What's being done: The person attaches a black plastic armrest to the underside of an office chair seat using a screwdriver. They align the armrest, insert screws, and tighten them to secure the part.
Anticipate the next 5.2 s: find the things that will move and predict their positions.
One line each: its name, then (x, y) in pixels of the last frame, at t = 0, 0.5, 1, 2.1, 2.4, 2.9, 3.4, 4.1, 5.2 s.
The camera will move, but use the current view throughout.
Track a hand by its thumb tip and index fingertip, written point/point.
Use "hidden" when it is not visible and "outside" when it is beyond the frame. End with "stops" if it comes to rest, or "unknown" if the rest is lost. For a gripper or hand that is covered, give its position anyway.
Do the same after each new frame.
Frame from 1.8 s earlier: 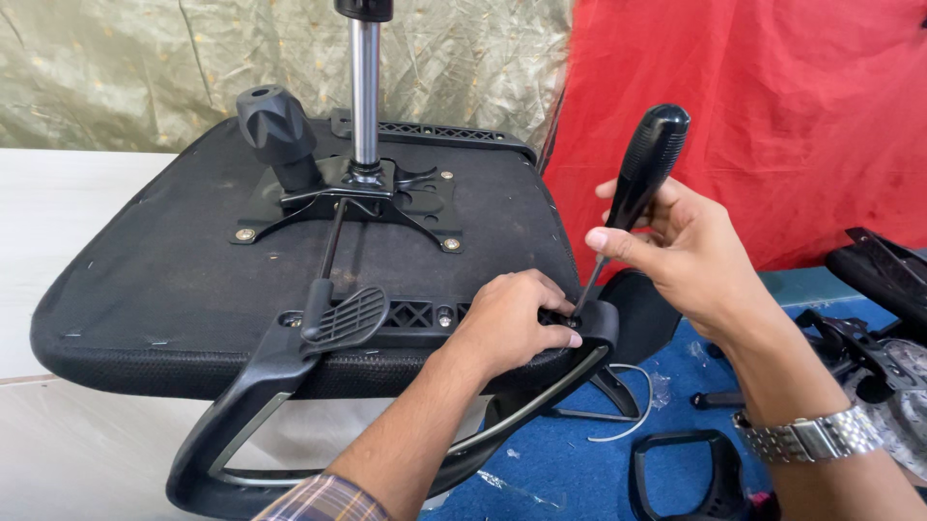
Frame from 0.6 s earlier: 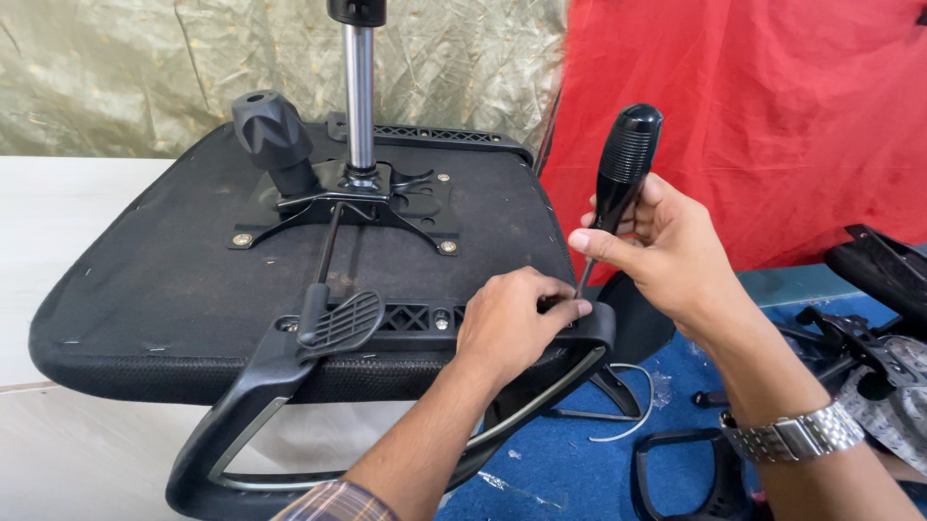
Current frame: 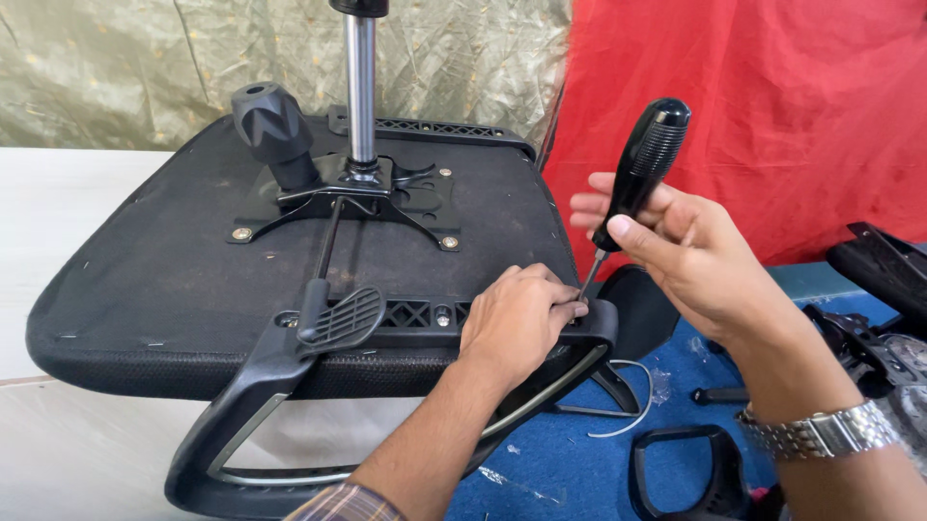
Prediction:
right hand: (610, 225)/(595, 189) (598, 221)/(602, 188) (606, 221)/(599, 198) (637, 241)/(614, 210) (635, 239)/(617, 205) (614, 249)/(601, 223) (612, 243)/(593, 205) (600, 243)/(594, 213) (604, 232)/(599, 191)

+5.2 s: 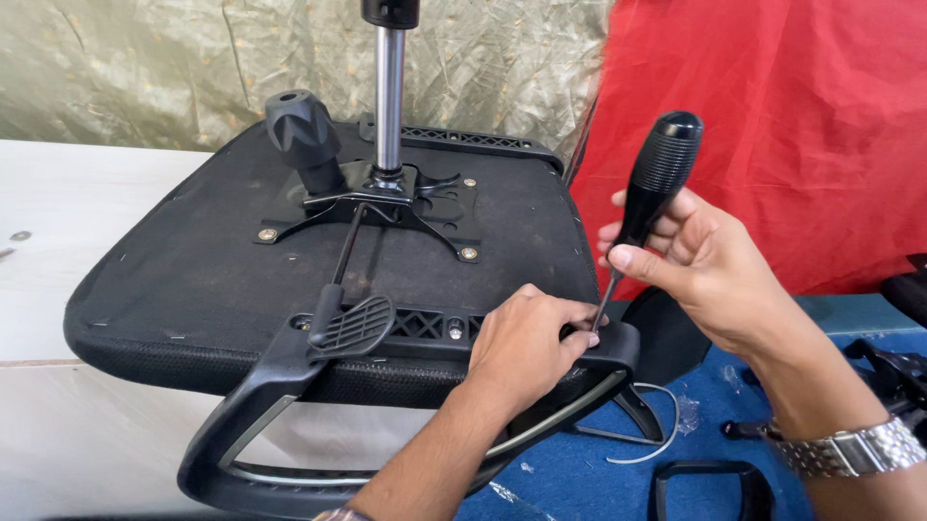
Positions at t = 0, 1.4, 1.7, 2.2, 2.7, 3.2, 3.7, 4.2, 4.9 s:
black-handled screwdriver: (645, 203) (669, 213) (669, 215) (668, 208) (659, 206) (653, 215) (683, 218) (666, 212) (675, 218)
right hand: (616, 253)/(613, 210) (649, 251)/(634, 212) (631, 257)/(633, 217) (636, 252)/(639, 213) (648, 255)/(634, 212) (646, 262)/(618, 226) (654, 250)/(635, 217) (635, 255)/(632, 223) (644, 260)/(632, 222)

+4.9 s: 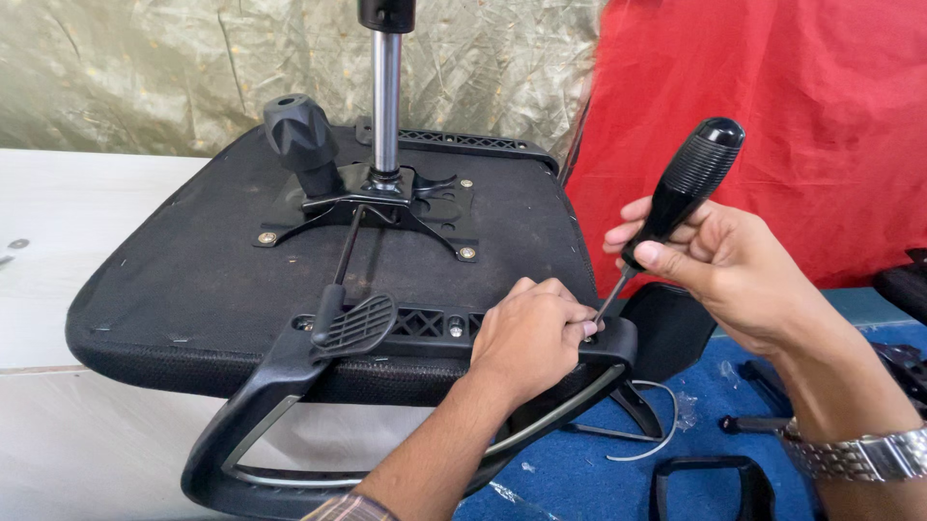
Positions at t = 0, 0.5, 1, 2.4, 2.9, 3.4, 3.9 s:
black-handled screwdriver: (669, 208) (657, 202) (658, 206) (653, 193) stops
right hand: (640, 251)/(627, 214) (627, 244)/(625, 213) (620, 248)/(620, 220) (621, 232)/(629, 196) (626, 224)/(633, 198) (614, 233)/(631, 202) (621, 236)/(620, 197)

